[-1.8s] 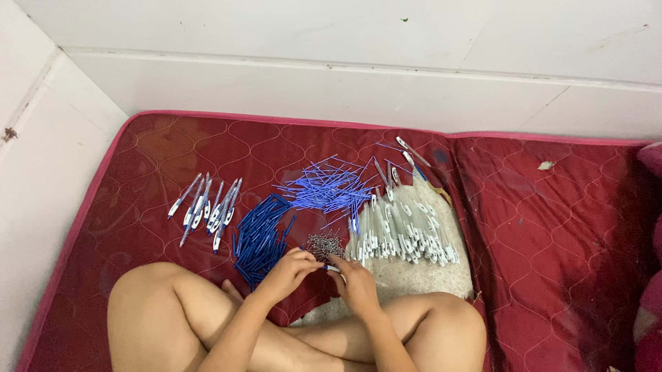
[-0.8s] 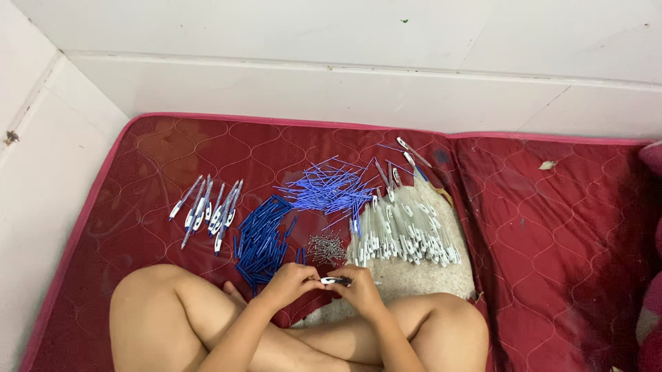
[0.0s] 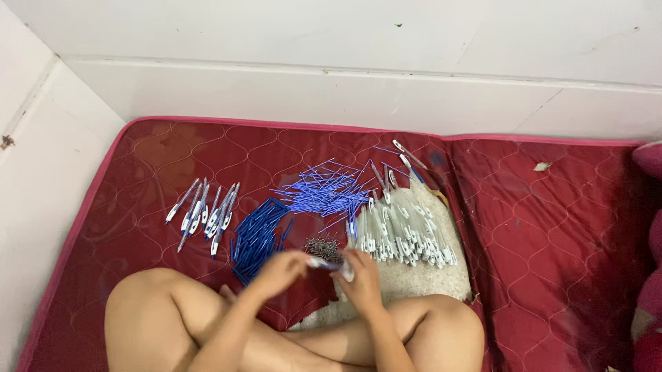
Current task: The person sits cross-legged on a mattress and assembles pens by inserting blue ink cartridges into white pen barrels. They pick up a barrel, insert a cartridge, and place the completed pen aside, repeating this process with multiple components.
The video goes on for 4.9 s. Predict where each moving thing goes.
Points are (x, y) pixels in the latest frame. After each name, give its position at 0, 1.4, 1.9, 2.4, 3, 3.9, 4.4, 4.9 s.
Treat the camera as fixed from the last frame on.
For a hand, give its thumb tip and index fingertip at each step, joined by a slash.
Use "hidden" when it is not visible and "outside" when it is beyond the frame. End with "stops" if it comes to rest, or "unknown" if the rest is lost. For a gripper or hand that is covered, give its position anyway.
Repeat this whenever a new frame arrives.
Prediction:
white and clear pen barrel: hidden (379, 262) (348, 268) (347, 269) (347, 269) (350, 266) (360, 259) (357, 259)
thin blue ink cartridge: hidden hidden hidden hidden hidden (323, 223) (337, 262) (334, 259)
left hand: (302, 262)/(312, 262) (317, 263)/(315, 259) (323, 264)/(326, 261) (324, 264)/(327, 263) (326, 268)/(329, 266) (311, 229)/(304, 217) (311, 255)/(297, 254) (311, 260)/(304, 257)
right hand: (335, 272)/(337, 249) (373, 251)/(376, 246) (337, 262)/(328, 257) (334, 268)/(327, 261) (332, 270)/(327, 265) (332, 258)/(344, 273) (349, 249)/(341, 258) (345, 251)/(338, 255)

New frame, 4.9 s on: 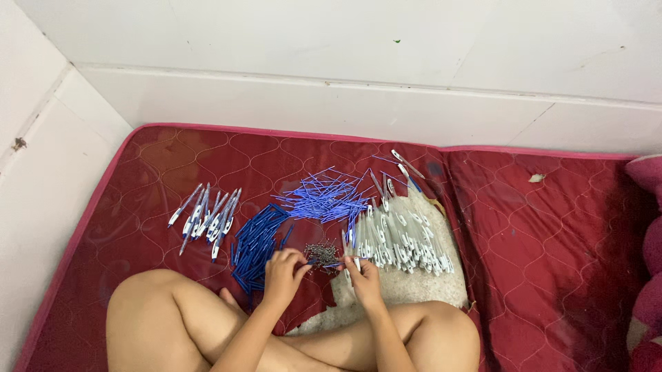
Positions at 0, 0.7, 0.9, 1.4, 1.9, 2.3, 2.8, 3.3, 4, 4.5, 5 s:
white and clear pen barrel: (357, 266) (361, 264) (361, 265) (357, 266) (350, 266) (353, 269) (349, 275) (336, 283) stops
dark blue pen plunger: (307, 265) (324, 266) (324, 267) (328, 268) (299, 266) (300, 266) (302, 268) hidden hidden hidden hidden
left hand: (312, 266)/(305, 263) (319, 269)/(317, 267) (320, 270)/(318, 268) (320, 272)/(329, 266) (316, 259)/(318, 261) (316, 262)/(316, 262) (315, 268)/(314, 266) (324, 273)/(327, 268) (324, 271)/(322, 285) (326, 279)/(324, 281) (325, 273)/(316, 290)
right hand: (346, 257)/(338, 261) (350, 256)/(342, 259) (350, 255)/(343, 258) (345, 258)/(336, 261) (338, 264)/(342, 246) (347, 263)/(348, 242) (334, 277)/(331, 257) (326, 286)/(322, 274) (329, 279)/(332, 271) stops

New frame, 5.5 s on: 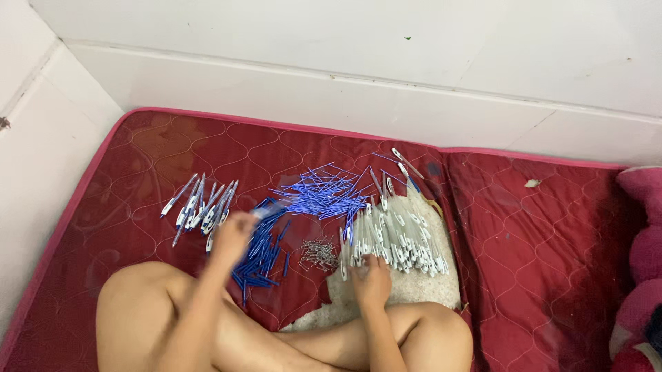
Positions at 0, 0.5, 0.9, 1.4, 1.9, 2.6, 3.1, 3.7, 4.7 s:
white and clear pen barrel: (266, 211) (184, 191) (185, 197) hidden hidden hidden hidden hidden hidden
white and clear pen barrel: hidden (344, 252) (356, 255) (382, 254) (381, 260) (361, 258) (360, 255) (345, 266) (343, 265)
thin blue ink cartridge: hidden hidden hidden hidden hidden (344, 223) (304, 254) (310, 264) (310, 263)
left hand: (253, 218)/(254, 220) (188, 212)/(172, 211) (283, 231)/(282, 228) (344, 234)/(340, 229) (352, 232)/(344, 230) (341, 230)/(337, 237) (304, 259)/(301, 263) (323, 271)/(323, 272) (325, 270)/(324, 269)
right hand: (348, 266)/(361, 258) (340, 270)/(354, 275) (356, 270)/(358, 276) (383, 264)/(383, 263) (393, 264)/(384, 261) (362, 261)/(356, 262) (360, 253)/(360, 259) (344, 266)/(341, 267) (336, 267)/(334, 266)

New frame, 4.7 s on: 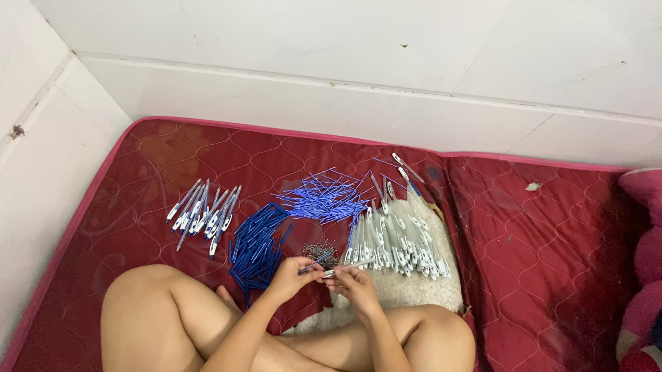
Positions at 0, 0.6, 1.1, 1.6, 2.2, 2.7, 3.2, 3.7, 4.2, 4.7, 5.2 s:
white and clear pen barrel: (342, 269) (321, 288) (331, 278) (321, 290) (335, 287) (345, 277) (349, 276) (346, 279) stops
thin blue ink cartridge: (309, 267) (306, 271) (304, 268) (303, 271) (302, 275) (317, 251) (322, 256) (314, 260) stops
dark blue pen plunger: hidden hidden hidden hidden hidden (291, 266) (297, 258) (292, 252) stops
left hand: (325, 274)/(323, 272) (315, 270)/(301, 286) (301, 265)/(293, 269) (307, 272)/(314, 263) (288, 244)/(289, 252) (296, 273)/(287, 270) (300, 260)/(303, 252) (287, 255)/(294, 247) stops
right hand: (335, 270)/(334, 270) (310, 291)/(315, 292) (325, 275)/(321, 274) (314, 292)/(307, 277) (321, 282)/(314, 277) (335, 268)/(330, 260) (343, 270)/(335, 264) (337, 272)/(329, 267) stops

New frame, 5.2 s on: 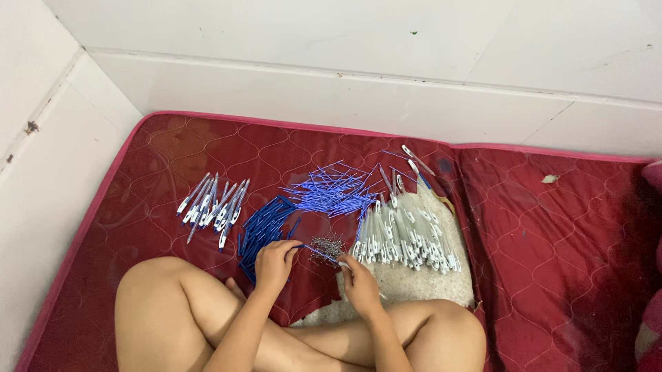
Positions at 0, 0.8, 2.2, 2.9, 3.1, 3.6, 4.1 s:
white and clear pen barrel: (354, 274) (347, 275) (249, 192) hidden hidden hidden hidden
white and clear pen barrel: hidden hidden (360, 252) (354, 254) (346, 257) (340, 270) (341, 269)
dark blue pen plunger: (300, 246) (321, 269) hidden hidden hidden hidden hidden
left hand: (295, 248)/(301, 241) (319, 271)/(328, 262) (228, 206)/(224, 208) (302, 257)/(304, 254) (320, 271)/(320, 264) (316, 264)/(314, 260) (326, 262)/(325, 260)
right hand: (344, 267)/(336, 260) (337, 273)/(326, 265) (350, 265)/(362, 260) (355, 262)/(348, 268) (345, 259)/(341, 267) (335, 268)/(334, 262) (336, 269)/(333, 262)

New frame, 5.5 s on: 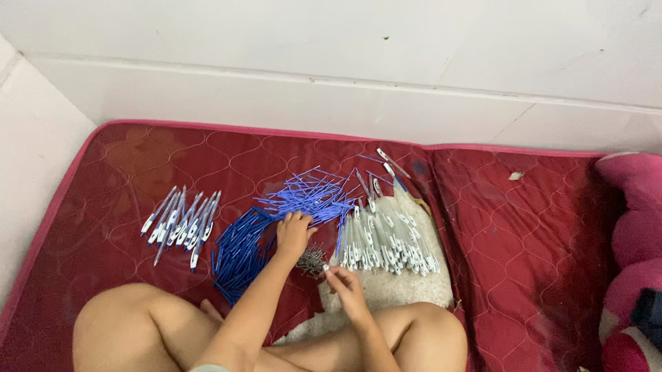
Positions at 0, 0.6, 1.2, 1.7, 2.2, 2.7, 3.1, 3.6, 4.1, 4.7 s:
white and clear pen barrel: (334, 275) (333, 275) (327, 283) (308, 301) (319, 286) (328, 280) (324, 286) (328, 293) (319, 296) (321, 295)
thin blue ink cartridge: (309, 220) (293, 268) (292, 282) (291, 293) (302, 278) (312, 271) (307, 279) hidden hidden hidden
dark blue pen plunger: hidden hidden hidden hidden (269, 241) (292, 273) (294, 277) (298, 287) (298, 293) hidden
left hand: (317, 228)/(311, 220) (275, 276)/(273, 274) (275, 284)/(273, 283) (294, 293)/(284, 292) (276, 249)/(269, 238) (283, 277)/(292, 267) (283, 279)/(293, 276) (288, 287)/(297, 282) (302, 294)/(303, 293) (302, 296)/(305, 300)
right hand: (326, 271)/(320, 276) (323, 274)/(321, 265) (313, 286)/(314, 275) (303, 305)/(291, 290) (314, 288)/(303, 276) (319, 279)/(313, 267) (316, 288)/(306, 276) (315, 294)/(303, 285) (307, 298)/(300, 284) (307, 299)/(305, 289)

